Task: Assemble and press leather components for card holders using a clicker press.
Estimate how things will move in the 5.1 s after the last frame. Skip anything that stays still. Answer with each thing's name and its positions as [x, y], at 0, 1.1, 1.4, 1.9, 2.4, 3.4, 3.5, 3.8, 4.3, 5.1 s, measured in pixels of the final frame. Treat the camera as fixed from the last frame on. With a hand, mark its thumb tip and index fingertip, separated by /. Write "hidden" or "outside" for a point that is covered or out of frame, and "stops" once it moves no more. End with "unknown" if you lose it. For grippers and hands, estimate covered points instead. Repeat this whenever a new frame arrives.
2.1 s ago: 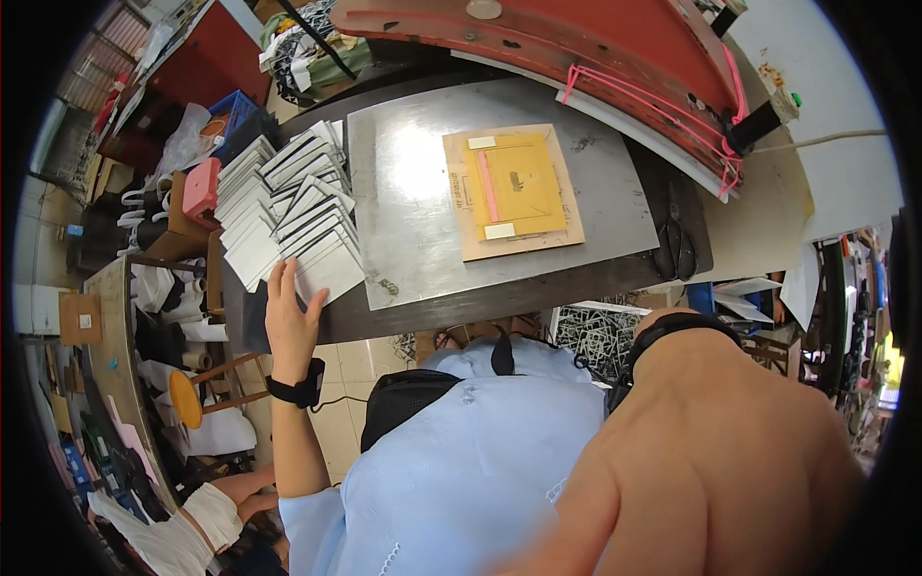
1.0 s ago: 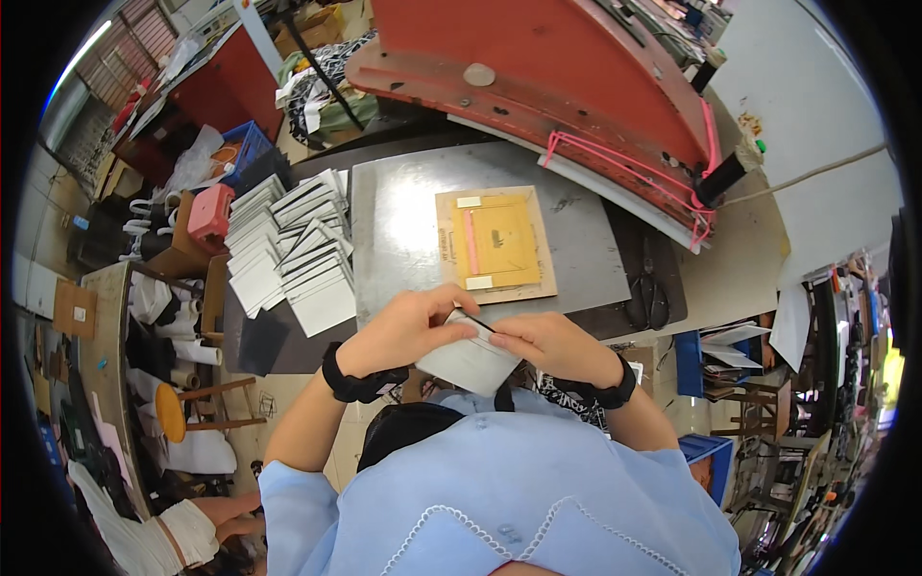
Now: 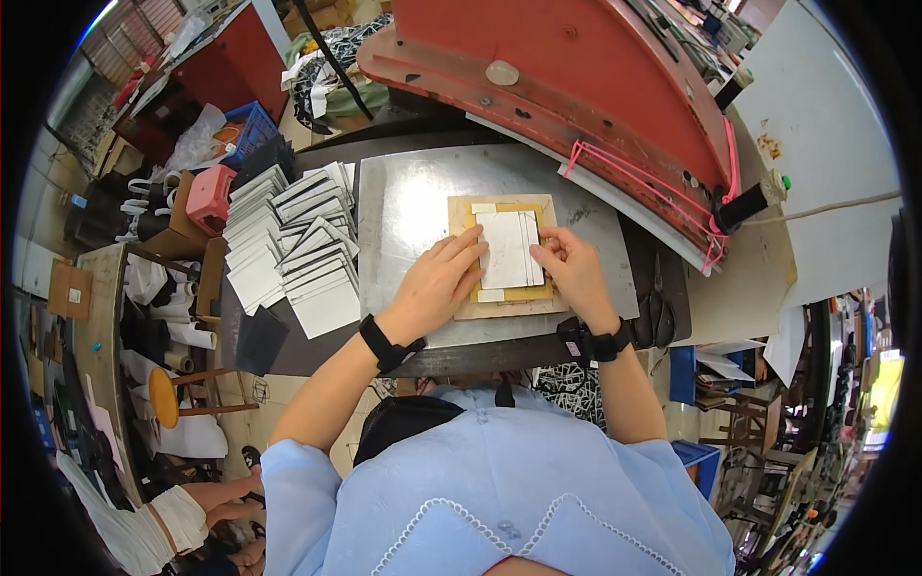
red clicker press swing head: [576, 86] [576, 86] [576, 86] [576, 86] [576, 86] [576, 86] [576, 86] [589, 74] [574, 88] [515, 179]
left hand: [478, 275]/[483, 247] [487, 281]/[491, 244] [491, 275]/[493, 250] [491, 275]/[502, 240] [497, 281]/[503, 239] [492, 280]/[499, 229] [495, 281]/[500, 226] [456, 279]/[460, 228] [525, 407]/[544, 380] [329, 386]/[398, 276]
right hand: [534, 250]/[536, 238] [534, 251]/[539, 236] [534, 254]/[539, 236] [533, 256]/[536, 231] [517, 264]/[513, 232] [630, 237]/[647, 216] [671, 221]/[700, 200] [739, 189]/[745, 182] [704, 253]/[731, 221] [790, 229]/[758, 189]

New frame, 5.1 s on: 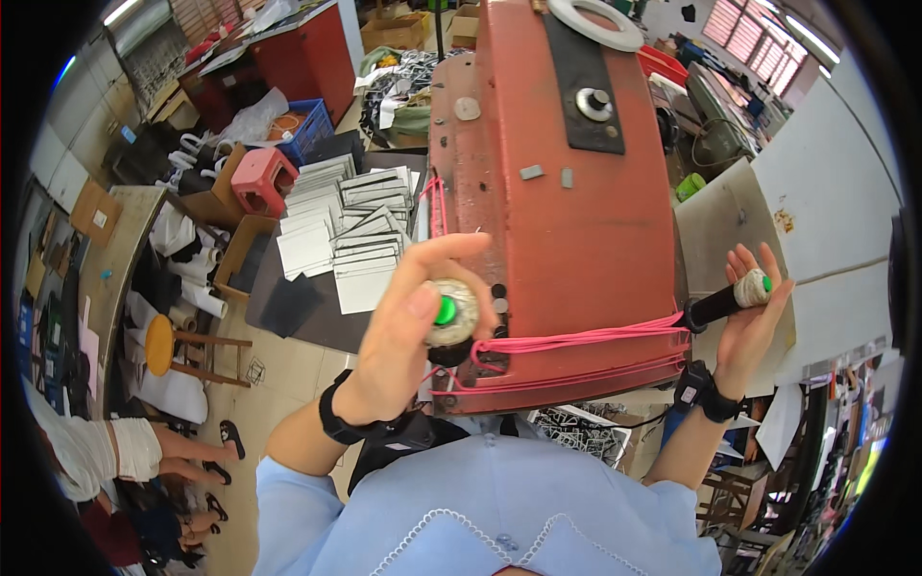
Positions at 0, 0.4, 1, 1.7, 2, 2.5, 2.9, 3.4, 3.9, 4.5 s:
red clicker press swing head: [565, 209] [556, 212] [562, 215] [615, 171] [623, 151] stops
white and black leather card holder: [546, 273] [546, 273] [546, 273] [546, 273] [546, 273] [545, 272] [547, 270] [546, 276] [560, 277] [538, 290]
thin leather trim scrap: hidden hidden hidden hidden hidden hidden hidden [553, 324] [569, 306] hidden
left hand: [426, 290]/[480, 241] [402, 303]/[437, 282] [413, 357]/[464, 274] [523, 339]/[537, 315] [516, 305]/[526, 287] [520, 304]/[527, 288] [520, 305]/[527, 287] [521, 309]/[524, 246] [544, 301]/[542, 272] [522, 274]/[532, 272]
right hand: [786, 277]/[763, 245] [757, 283]/[738, 265] [779, 271]/[749, 244] [737, 330]/[726, 284] [694, 304]/[729, 289] [562, 283]/[573, 292] [552, 276]/[550, 283] [583, 284]/[566, 276] [605, 286]/[585, 276] [650, 436]/[654, 430]

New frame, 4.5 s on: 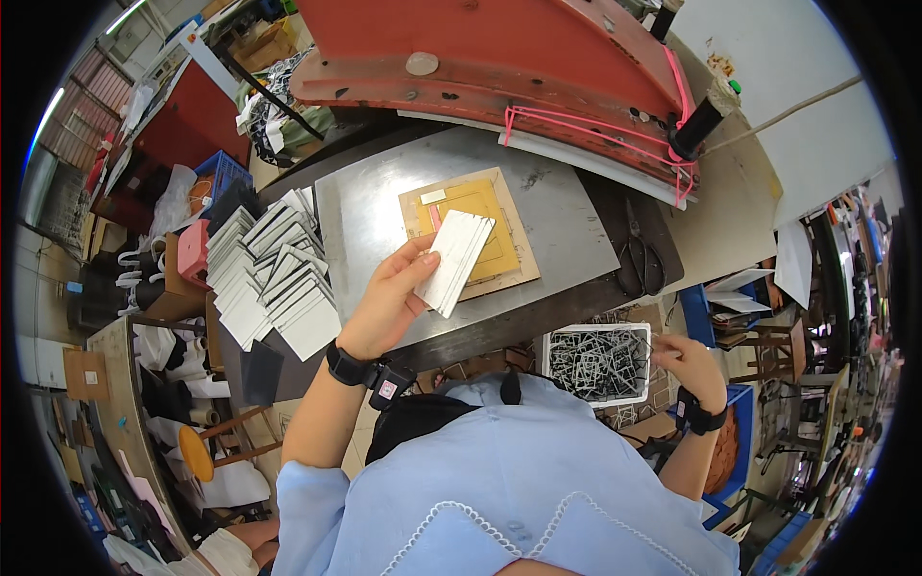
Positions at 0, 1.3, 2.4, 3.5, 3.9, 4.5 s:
white and black leather card holder: [455, 261] [286, 358] hidden [259, 371] stops
white and black leather card holder: [310, 328] [310, 328] [319, 336] [470, 230] stops
left hand: [434, 249]/[449, 237] [275, 344]/[271, 327] [287, 344]/[288, 339] [444, 260]/[440, 233] [448, 262]/[444, 228] [455, 267]/[451, 231]
right hand: [658, 346]/[661, 336] [440, 334]/[435, 335] [463, 312]/[456, 312] [487, 217]/[491, 213] stops

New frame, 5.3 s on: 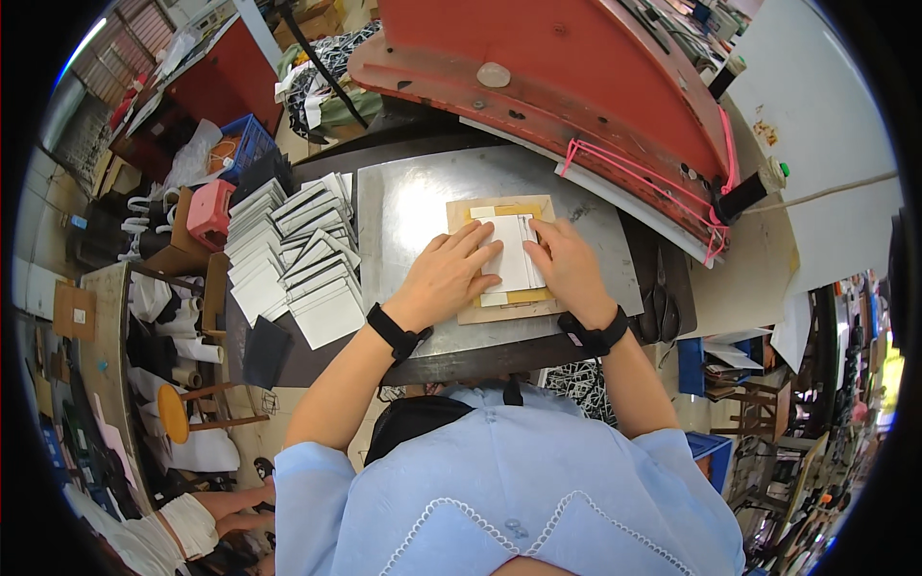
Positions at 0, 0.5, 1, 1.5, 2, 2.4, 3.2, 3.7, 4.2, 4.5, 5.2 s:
red clicker press swing head: [573, 86] [573, 86] [573, 86] [573, 86] [577, 70] [577, 107] [511, 179] [506, 189] [527, 177] [543, 163] [575, 88]
left hand: [494, 282]/[500, 245] [488, 283]/[501, 243] [500, 287]/[506, 244] [499, 279]/[505, 245] [468, 309]/[469, 278] [536, 395]/[546, 370] [346, 383]/[402, 331] [353, 387]/[398, 350] [401, 446]/[452, 339] [614, 453]/[605, 284] [483, 288]/[489, 266]
right hand: [529, 247]/[532, 225] [517, 277]/[519, 231] [518, 278]/[519, 241] [601, 265]/[615, 232] [735, 176]/[745, 170] [698, 263]/[732, 220] [785, 221]/[751, 185] [752, 238]/[725, 230] [780, 206]/[745, 181] [798, 195]/[796, 178] [646, 268]/[670, 246]

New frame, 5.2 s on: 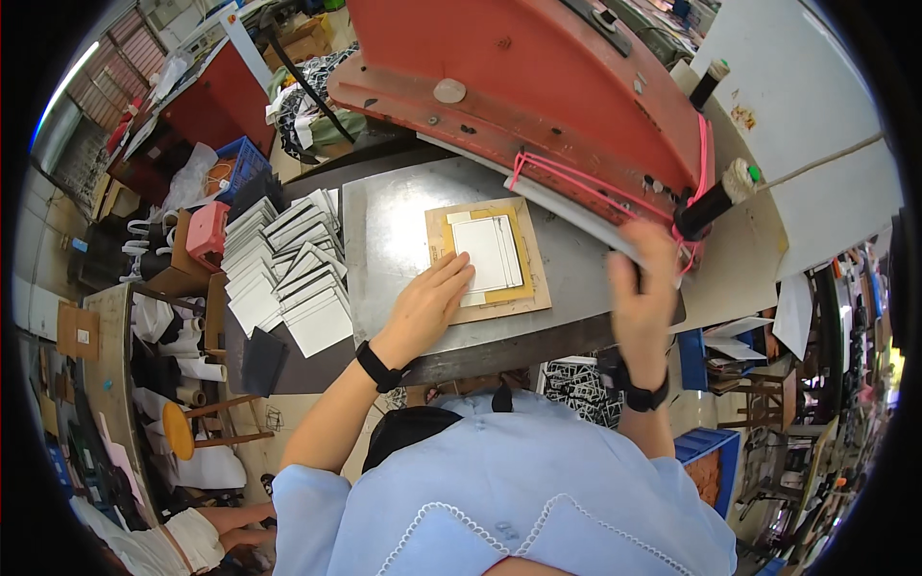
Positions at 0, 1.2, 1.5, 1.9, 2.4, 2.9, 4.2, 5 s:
white and black leather card holder: [487, 255] [468, 279] [478, 280] [464, 270] [485, 316] [409, 331] [262, 364] [262, 364]
white and black leather card holder: [320, 324] [320, 324] [320, 324] [320, 324] [320, 324] [320, 324] [370, 359] [492, 255]
thin leather trim scrap: hidden [487, 318] [499, 356] hidden hidden hidden hidden hidden
left hand: [464, 290]/[469, 268] [464, 287]/[443, 237] [470, 327]/[474, 265] [434, 270]/[448, 292] [440, 301]/[451, 303] [376, 348]/[374, 324] [341, 337]/[340, 313] [461, 280]/[462, 253]
right hand: [619, 257]/[641, 233] [507, 286]/[515, 281] [526, 331]/[529, 323] [640, 384]/[648, 364] [519, 314]/[509, 303] [447, 336]/[437, 322] [483, 326]/[470, 316] [517, 252]/[518, 241]

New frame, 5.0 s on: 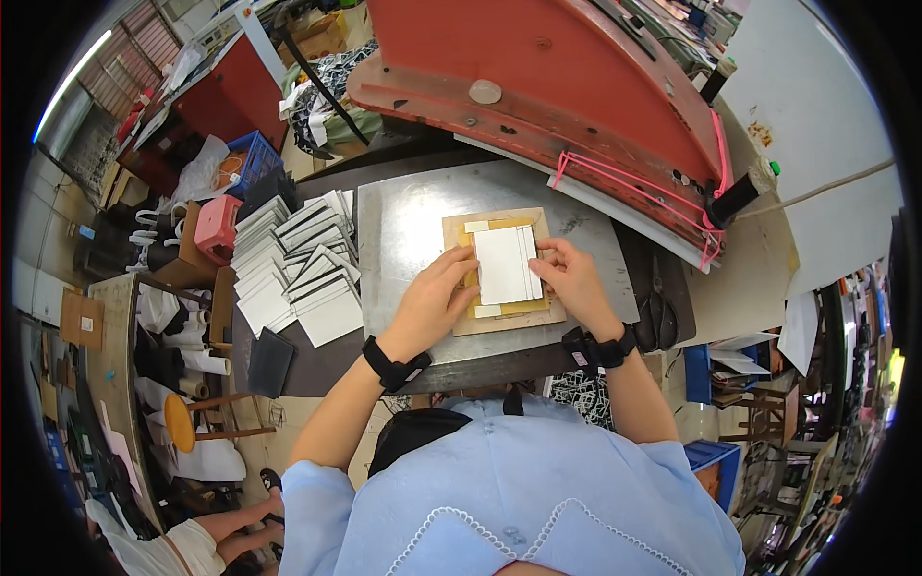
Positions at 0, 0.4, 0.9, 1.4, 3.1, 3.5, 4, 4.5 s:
red clicker press swing head: [565, 95] [565, 95] [565, 95] [565, 95] [565, 95] [565, 95] [565, 91] [558, 115]
left hand: [475, 290]/[478, 262] [478, 290]/[482, 256] [482, 294]/[484, 257] [496, 295]/[494, 261] [496, 292]/[500, 255] [495, 292]/[500, 255] [464, 341]/[467, 306] [541, 404]/[554, 359]
right hand: [532, 263]/[533, 252] [529, 264]/[528, 252] [530, 265]/[533, 248] [528, 267]/[530, 250] [519, 309]/[519, 284] [613, 265]/[629, 239] [721, 186]/[736, 171] [682, 306]/[708, 257]

